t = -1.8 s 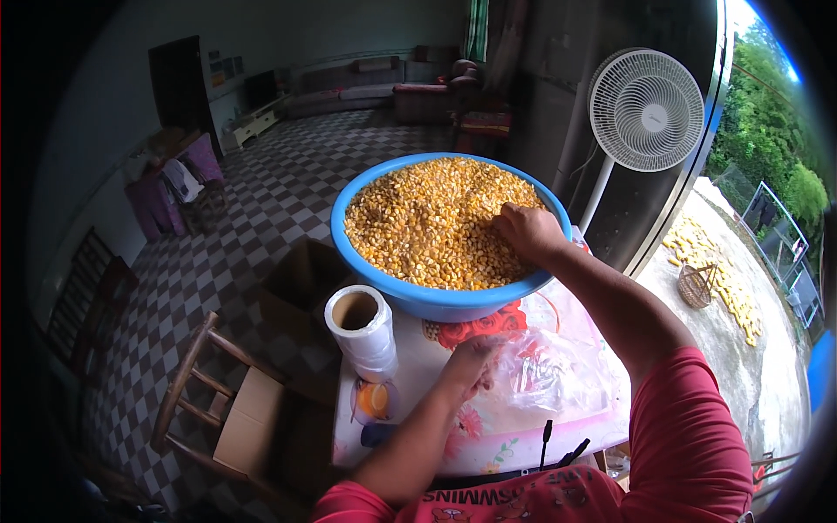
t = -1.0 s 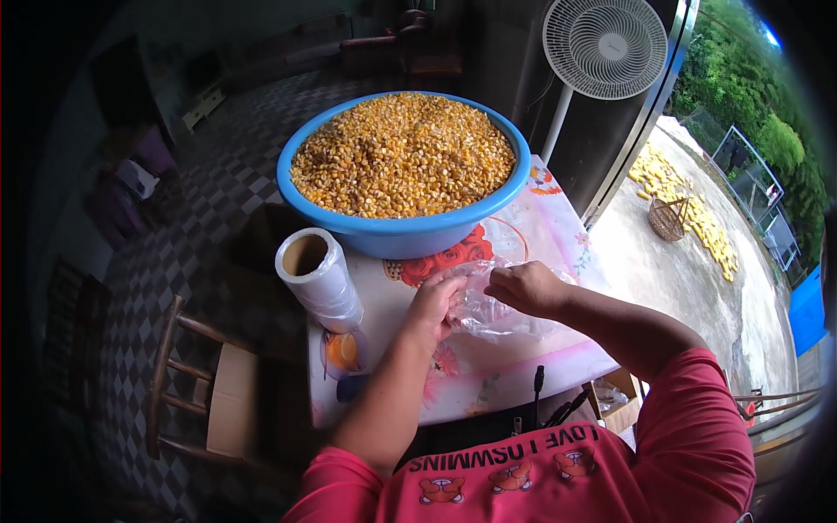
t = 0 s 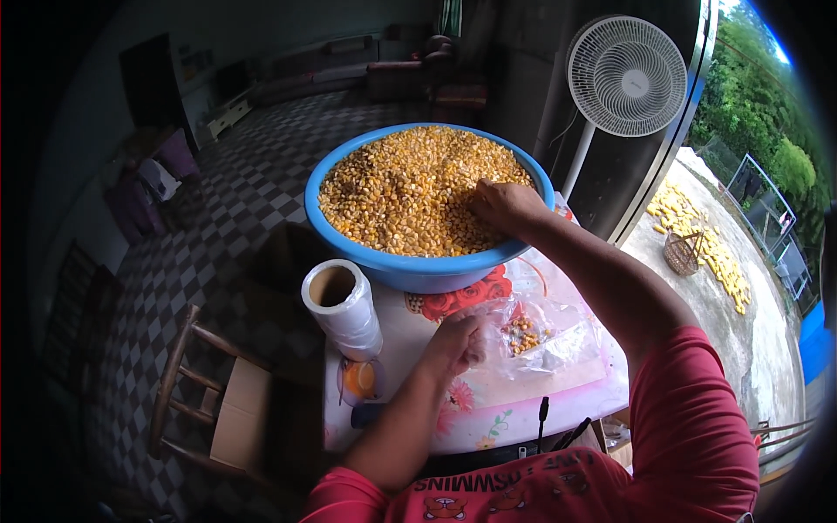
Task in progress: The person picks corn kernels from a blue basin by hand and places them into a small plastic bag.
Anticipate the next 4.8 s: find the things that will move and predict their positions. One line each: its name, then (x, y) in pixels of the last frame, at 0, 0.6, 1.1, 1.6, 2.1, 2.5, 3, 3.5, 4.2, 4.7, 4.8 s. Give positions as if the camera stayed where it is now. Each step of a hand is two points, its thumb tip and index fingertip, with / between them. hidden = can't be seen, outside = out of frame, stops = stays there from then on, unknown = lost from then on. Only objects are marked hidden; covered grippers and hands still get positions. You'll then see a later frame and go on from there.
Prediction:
clear plastic bag: (534, 337) (530, 337) (515, 335) (530, 332) (531, 332) (528, 332) (516, 335) (527, 329) (525, 330) (522, 329) (518, 329)
left hand: (485, 318)/(496, 306) (485, 313)/(493, 307) (479, 314)/(489, 306) (481, 312)/(489, 310) (480, 311)/(488, 304) (479, 309)/(489, 305) (475, 308)/(485, 301) stops
right hand: (471, 203)/(484, 197) (505, 206)/(508, 209) (511, 325)/(510, 316) (496, 220)/(503, 203) (464, 218)/(473, 213) (490, 201)/(491, 200) (505, 307)/(510, 303) (518, 232)/(516, 228) (454, 224)/(460, 217) (500, 258)/(501, 256) (502, 290)/(504, 286)

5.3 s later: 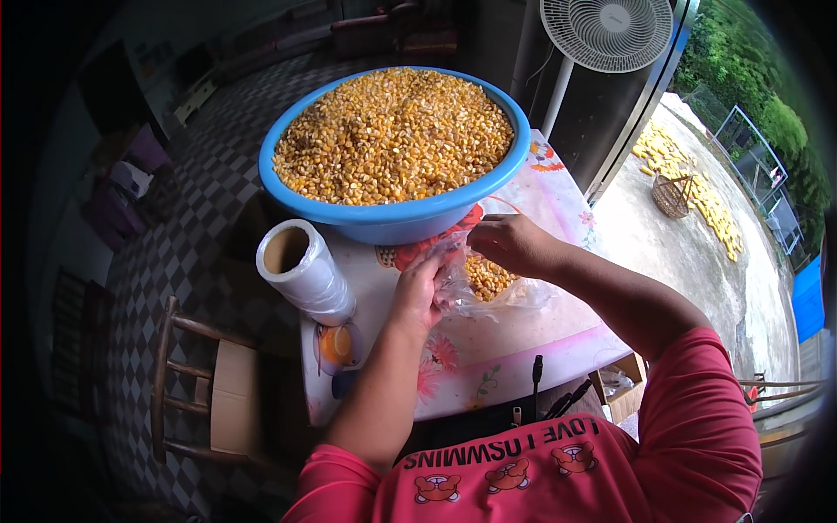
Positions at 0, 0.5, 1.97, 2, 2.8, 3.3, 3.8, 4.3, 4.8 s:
right hand: (480, 247)/(476, 242) (456, 158)/(462, 150) (473, 247)/(477, 244) (474, 256)/(477, 252) (458, 164)/(471, 155) (428, 158)/(439, 155) (464, 234)/(468, 229) (516, 284)/(522, 280) (511, 258)/(506, 253)

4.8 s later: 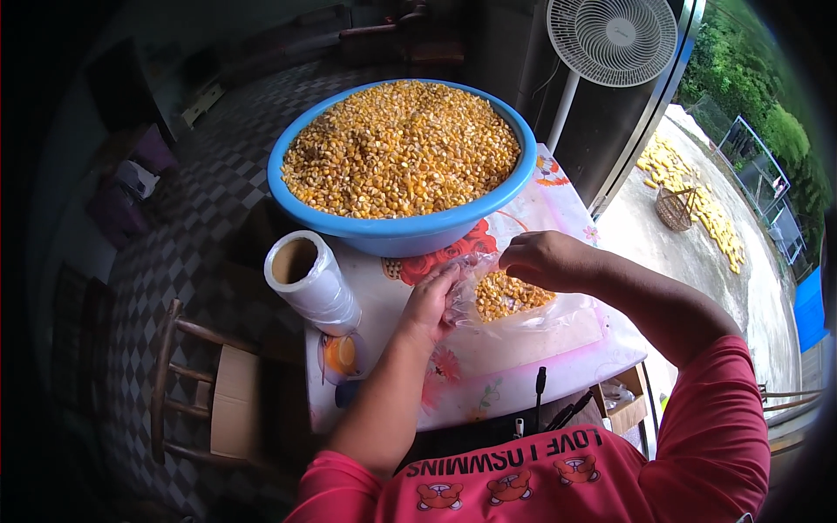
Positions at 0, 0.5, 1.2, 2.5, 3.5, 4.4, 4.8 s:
right hand: (516, 273)/(511, 268) (436, 187)/(445, 171) (449, 170)/(457, 169) (437, 188)/(445, 179) (501, 259)/(504, 258) (516, 261)/(514, 259) (489, 175)/(484, 168)

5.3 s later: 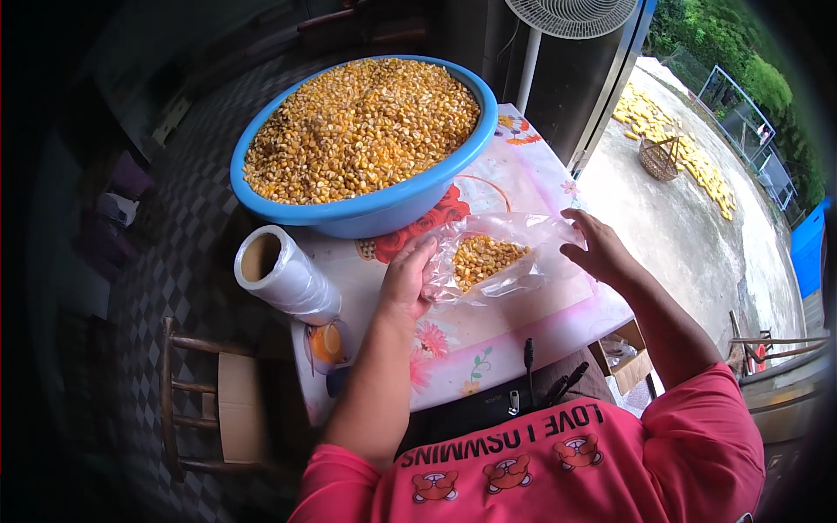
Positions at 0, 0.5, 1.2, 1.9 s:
clear plastic bag: (497, 259) (504, 280) (506, 290) (513, 281)
left hand: (432, 242)/(442, 234) (428, 274)/(429, 259) (393, 329)/(387, 321) (502, 253)/(493, 214)
right hand: (566, 244)/(566, 218) (586, 269)/(580, 272) (596, 279)/(595, 270) (543, 253)/(536, 244)

